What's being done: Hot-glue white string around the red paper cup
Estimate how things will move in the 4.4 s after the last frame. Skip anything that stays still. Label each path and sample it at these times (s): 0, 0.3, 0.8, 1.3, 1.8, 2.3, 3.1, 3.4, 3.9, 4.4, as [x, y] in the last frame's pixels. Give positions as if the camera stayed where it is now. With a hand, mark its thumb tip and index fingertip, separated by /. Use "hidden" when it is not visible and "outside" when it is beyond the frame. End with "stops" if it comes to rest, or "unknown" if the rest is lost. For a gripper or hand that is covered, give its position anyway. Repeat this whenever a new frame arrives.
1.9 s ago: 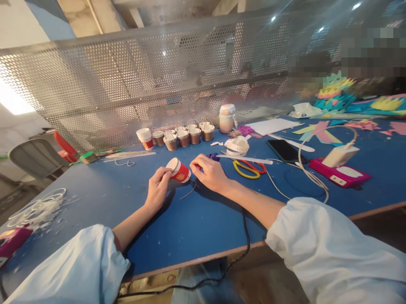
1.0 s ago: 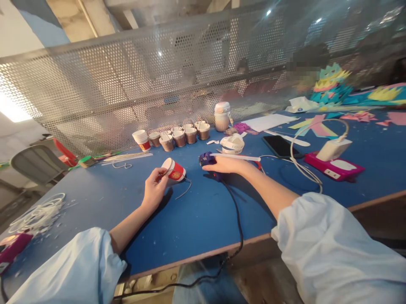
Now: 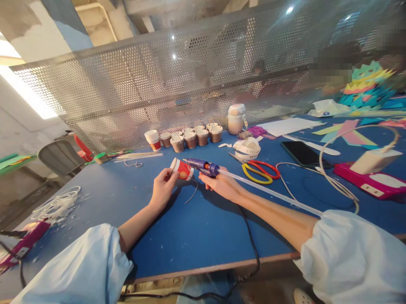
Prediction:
purple hot glue gun: [206, 168] [202, 174] [200, 179] [198, 181] [200, 178] [199, 178] [202, 177] [203, 173] [205, 171] [198, 181]
right hand: [201, 176]/[201, 179] [198, 181]/[201, 183] [194, 184]/[197, 185] [194, 185]/[197, 187] [195, 184]/[200, 187] [195, 183]/[198, 186] [196, 181]/[200, 186] [197, 178]/[200, 184] [197, 176]/[199, 180] [193, 186]/[196, 190]

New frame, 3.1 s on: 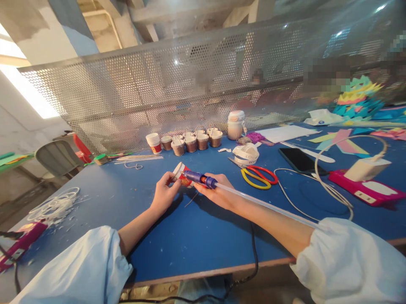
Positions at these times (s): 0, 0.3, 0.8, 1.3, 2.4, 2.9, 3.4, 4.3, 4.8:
purple hot glue gun: [202, 180] [204, 177] [206, 175] [199, 184] [206, 177] [207, 174] [207, 176] [214, 169] [213, 167]
right hand: [196, 184]/[200, 189] [197, 182]/[200, 187] [198, 179]/[199, 184] [193, 189]/[196, 193] [198, 183]/[202, 188] [199, 179]/[199, 185] [198, 181]/[199, 186] [208, 171]/[220, 177] [191, 191]/[193, 188]

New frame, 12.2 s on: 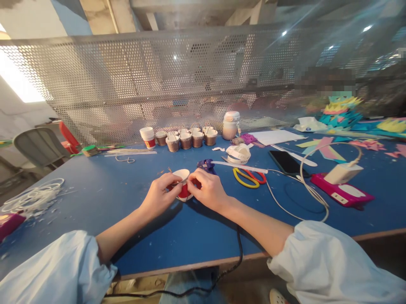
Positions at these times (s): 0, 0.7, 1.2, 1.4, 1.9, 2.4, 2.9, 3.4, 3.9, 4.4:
red paper cup: [183, 185] [168, 169] [174, 172] [174, 171] [174, 173] [175, 174] stops
purple hot glue gun: [206, 165] [206, 165] [204, 167] [199, 169] [194, 178] [194, 178] [193, 180] [198, 174] stops
short white string: [183, 200] [176, 187] [177, 188] [177, 189] [176, 190] [176, 191] stops
left hand: [180, 184]/[183, 187] [165, 167]/[165, 175] [169, 174]/[170, 175] [168, 173]/[167, 175] [173, 174]/[169, 178] [174, 175]/[170, 178] [173, 176]/[171, 178] stops
right hand: [189, 180]/[189, 184] [212, 189]/[223, 193] [205, 173]/[205, 175] [196, 175]/[197, 178] [189, 184]/[194, 189] [189, 183]/[194, 188] [189, 185]/[194, 191] [192, 179]/[196, 186] stops

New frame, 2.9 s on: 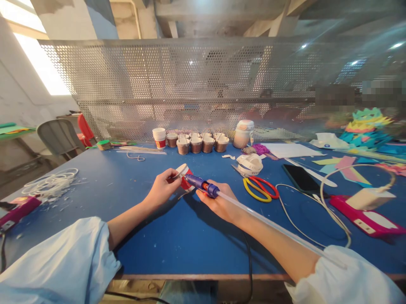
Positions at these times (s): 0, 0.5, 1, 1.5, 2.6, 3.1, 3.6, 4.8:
red paper cup: [185, 177] [186, 180] [186, 179] [186, 180] [186, 179] [186, 176] [188, 178] [191, 186]
purple hot glue gun: [204, 186] [209, 181] [208, 182] [209, 182] [216, 171] stops
short white string: [183, 194] [182, 196] [182, 196] [182, 196] [183, 196] [184, 195] [184, 197] [188, 202]
left hand: [182, 179]/[180, 181] [181, 180]/[179, 181] [181, 180]/[180, 182] [181, 180]/[179, 183] [179, 181]/[177, 183] [181, 176]/[182, 178] [185, 178]/[185, 183] [187, 186]/[191, 190]
right hand: [199, 191]/[203, 197] [202, 185]/[205, 193] [201, 186]/[204, 193] [201, 186]/[203, 194] [208, 174]/[210, 185] [211, 176]/[219, 182] [191, 188]/[191, 188] [202, 182]/[201, 187]

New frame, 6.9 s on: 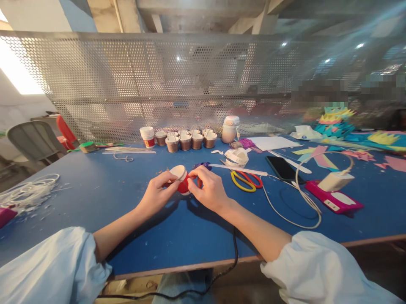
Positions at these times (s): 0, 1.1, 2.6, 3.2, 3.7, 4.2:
red paper cup: [181, 180] [177, 176] [174, 175] [175, 176] stops
purple hot glue gun: [202, 166] [203, 170] [195, 181] [197, 176] stops
left hand: [181, 181]/[179, 187] [172, 176]/[173, 179] [170, 176]/[169, 179] stops
right hand: [190, 179]/[189, 180] [200, 173]/[204, 176] [188, 185]/[192, 189] [190, 181]/[194, 187] [191, 180]/[190, 184] [191, 178]/[190, 183]

